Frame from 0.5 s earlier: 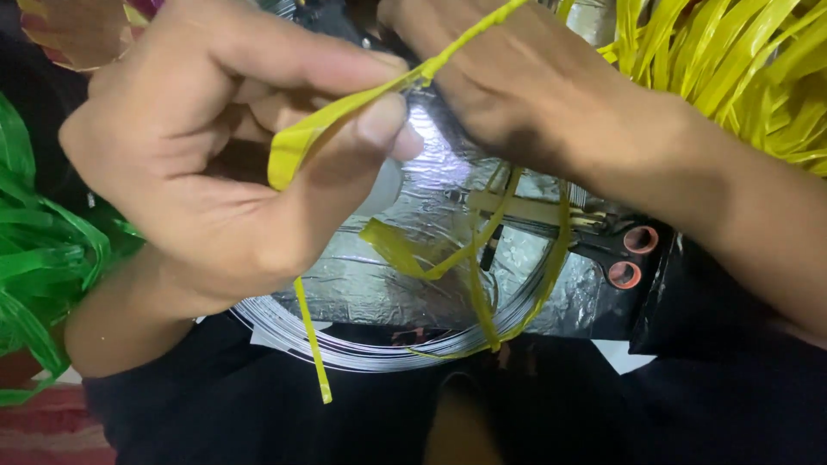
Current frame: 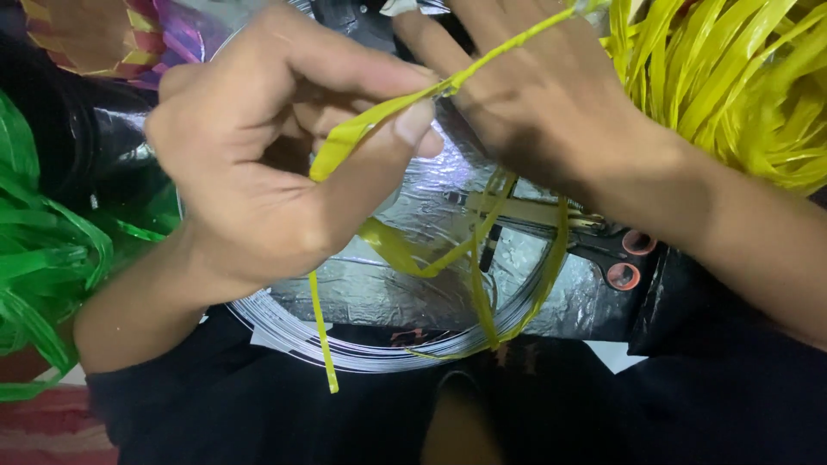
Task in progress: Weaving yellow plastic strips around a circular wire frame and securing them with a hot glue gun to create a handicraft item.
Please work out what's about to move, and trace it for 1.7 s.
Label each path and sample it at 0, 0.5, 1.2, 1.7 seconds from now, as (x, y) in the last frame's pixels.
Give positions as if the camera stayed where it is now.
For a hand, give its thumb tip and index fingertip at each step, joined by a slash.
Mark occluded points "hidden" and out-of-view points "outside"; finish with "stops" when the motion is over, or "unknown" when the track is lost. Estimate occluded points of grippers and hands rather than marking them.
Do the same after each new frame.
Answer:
wire wrapped with yellow plastic strip: (446, 87) (550, 88) (570, 61) (594, 80)
left hand: (427, 101)/(405, 81) (517, 118)/(513, 84) (525, 132)/(530, 78) (527, 144)/(564, 121)
right hand: (420, 75)/(410, 28) (457, 207)/(476, 162) (539, 150)/(547, 145) (601, 143)/(578, 136)

